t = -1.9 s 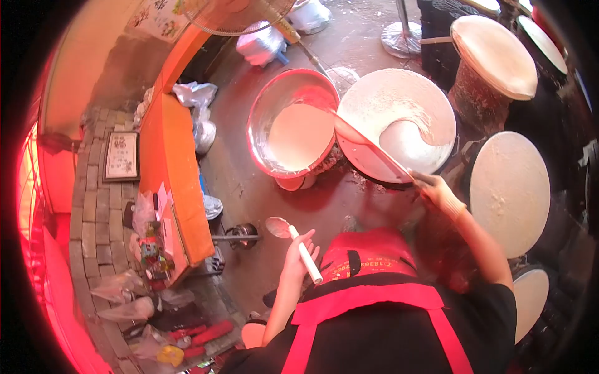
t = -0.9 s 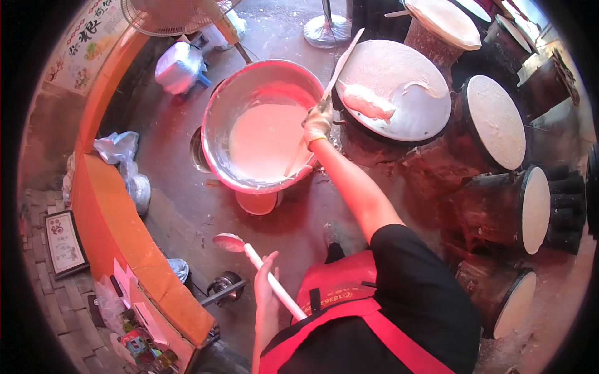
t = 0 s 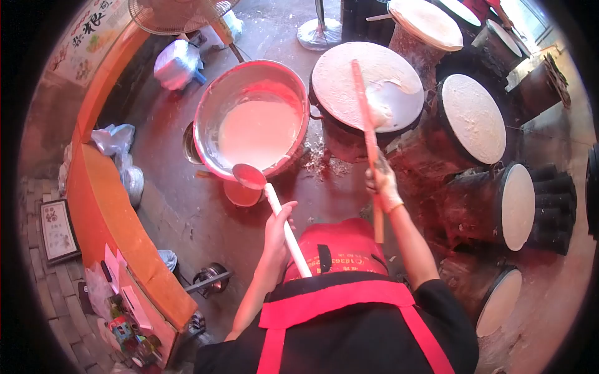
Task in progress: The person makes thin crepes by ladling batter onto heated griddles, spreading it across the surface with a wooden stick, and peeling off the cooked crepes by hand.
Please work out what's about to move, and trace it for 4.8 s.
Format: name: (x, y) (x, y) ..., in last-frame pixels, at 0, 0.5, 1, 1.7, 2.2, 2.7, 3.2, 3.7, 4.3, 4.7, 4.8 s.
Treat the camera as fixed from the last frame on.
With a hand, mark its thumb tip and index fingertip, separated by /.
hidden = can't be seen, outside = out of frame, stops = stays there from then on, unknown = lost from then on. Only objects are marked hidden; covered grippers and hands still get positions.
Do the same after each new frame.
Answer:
ladle with white handle: (275, 206) (330, 178) (345, 165) (335, 159) (345, 112) (355, 117) (296, 154) (219, 121) (215, 106) (227, 107) (240, 112)
long flat wooden stick: (370, 145) (411, 137) (413, 115) (404, 124) (417, 148) (432, 133) (383, 151) (370, 54) (299, 84) (317, 124) (329, 166)
left hand: (289, 205)/(295, 202) (349, 185)/(348, 180) (357, 174)/(355, 171) (340, 171)/(343, 173) (352, 116)/(348, 116) (363, 113)/(366, 116) (300, 149)/(305, 150) (223, 122)/(224, 124) (218, 107)/(221, 109) (230, 109)/(236, 110) (242, 116)/(247, 116)
right hand: (374, 158)/(376, 147) (423, 152)/(417, 146) (422, 116)/(421, 106) (410, 132)/(410, 123) (412, 169)/(415, 158) (426, 140)/(425, 130) (398, 172)/(397, 161) (369, 42)/(364, 46) (300, 87)/(305, 79) (318, 144)/(324, 136) (330, 187)/(336, 175)

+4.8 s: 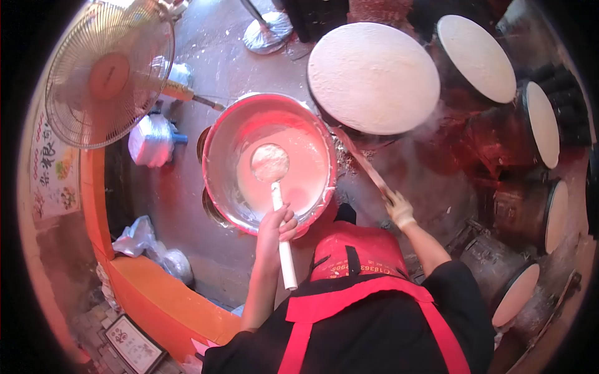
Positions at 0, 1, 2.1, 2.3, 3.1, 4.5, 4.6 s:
ladle with white handle: (277, 201) (551, 226) (571, 224) (566, 257) (531, 300) (284, 172) (294, 181)
long flat wooden stick: (376, 180) (561, 229) hidden outside (494, 352) (321, 182) (330, 187)
thin round crepe: (557, 215) (557, 215) hidden outside (471, 363) stops
left hand: (284, 205)/(288, 200) (551, 229)/(549, 232) (569, 224)/(570, 228) (566, 255)/(566, 258) (531, 299)/(531, 303) (283, 174)/(282, 173) (298, 181)/(297, 183)
right hand: (387, 200)/(387, 186) (552, 247)/(551, 249) unknown

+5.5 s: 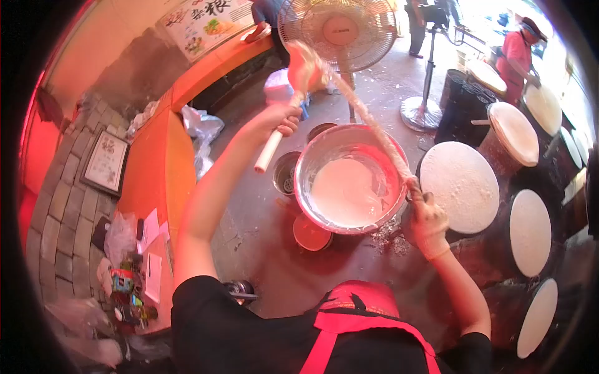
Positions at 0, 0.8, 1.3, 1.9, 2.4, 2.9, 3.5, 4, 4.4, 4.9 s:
ladle with white handle: (291, 107) outside hidden hidden hidden hidden (523, 367) outside outside outside
long flat wooden stick: (388, 150) outside hidden hidden hidden hidden hidden hidden hidden hidden
right hand: (421, 206)/(413, 179) outside unknown

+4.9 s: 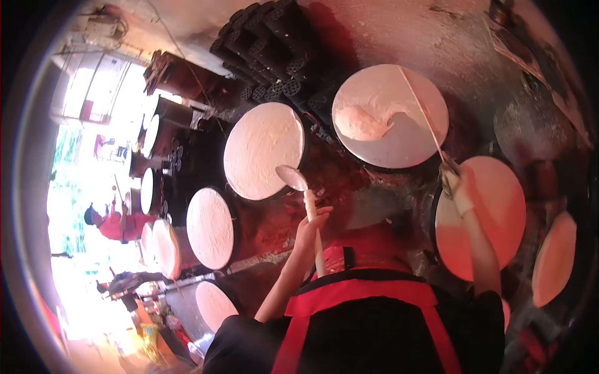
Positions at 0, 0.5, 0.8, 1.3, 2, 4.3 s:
ladle with white handle: (310, 208) (273, 230) (248, 249) (260, 247) (306, 242) (303, 226)
long flat wooden stick: (438, 148) (368, 181) (324, 136) (357, 179) (408, 185) (420, 200)
left hand: (324, 214)/(328, 208) (281, 241)/(286, 232) (257, 257)/(260, 248) (267, 257)/(273, 250) (317, 249)/(322, 247) (310, 225)/(311, 225)
right hand: (443, 168)/(440, 159) (358, 197)/(358, 191) (320, 137)/(327, 131) (354, 177)/(355, 172) (410, 200)/(410, 189) (417, 209)/(416, 198)

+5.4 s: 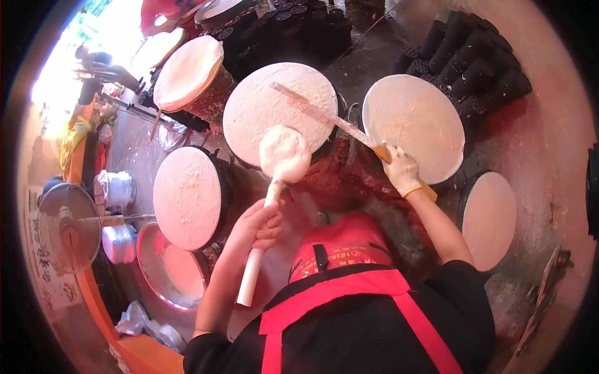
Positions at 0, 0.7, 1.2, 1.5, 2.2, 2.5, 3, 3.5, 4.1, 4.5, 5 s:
ladle with white handle: (271, 201) (254, 200) (137, 214) (115, 211) (144, 173) (363, 102) (459, 148) (466, 110) (364, 158) (323, 164) (352, 192)
long flat wooden stick: (356, 134) (466, 8) (148, 20) (185, 50) (320, 95) (453, 128) (470, 204) (459, 174) (438, 136) (439, 156) (462, 159)
thin round crepe: (413, 127) (451, 53) (171, 52) (176, 68) (187, 71) stops
left hand: (276, 203)/(281, 200) (252, 198)/(263, 194) (139, 213)/(142, 214) (114, 206)/(118, 204) (149, 170)/(147, 175) (372, 107)/(367, 99) (463, 149)/(458, 143) (469, 103)/(477, 111) (377, 159)/(369, 168) (340, 178)/(336, 179) (369, 198)/(365, 201)
right hand: (381, 156)/(389, 138) (446, 24)/(437, 22) (141, 14)/(144, 17) (175, 51)/(176, 52) (315, 128)/(318, 119) (471, 209)/(472, 188) (464, 228)/(471, 213) (457, 181)/(463, 172) (440, 139)/(438, 136) (436, 163)/(440, 156) (460, 167)/(461, 157)

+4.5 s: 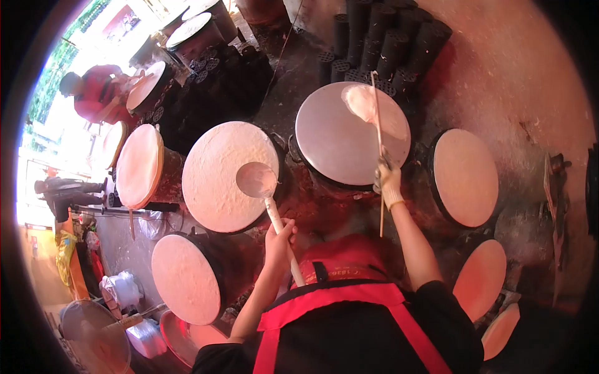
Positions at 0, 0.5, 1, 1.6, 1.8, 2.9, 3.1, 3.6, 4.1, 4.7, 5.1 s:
ladle with white handle: (273, 213) (309, 225) (335, 247) (343, 257) (339, 247) (261, 298) (270, 295) (321, 278) (359, 253) (371, 227) (356, 241)
long flat wooden stick: (380, 150) (405, 139) (418, 136) (389, 146) (424, 167) (327, 207) (360, 209) (395, 204) (406, 200) (415, 158) (419, 181)
left hand: (293, 218)/(290, 220) (326, 223)/(325, 227) (351, 242)/(347, 236) (360, 255)/(354, 250) (355, 248)/(351, 242) (275, 303)/(275, 298) (286, 300)/(286, 296) (336, 282)/(335, 280) (374, 257)/(372, 256) (374, 236)/(380, 232) (361, 242)/(364, 242)
right hand: (380, 158)/(381, 149) (407, 148)/(404, 138) (413, 140)/(405, 133) (404, 150)/(394, 146) (432, 171)/(424, 165) (325, 213)/(327, 204) (357, 208)/(357, 201) (397, 213)/(394, 203) (422, 208)/(414, 200) (417, 159)/(415, 149) (414, 181)/(412, 170)

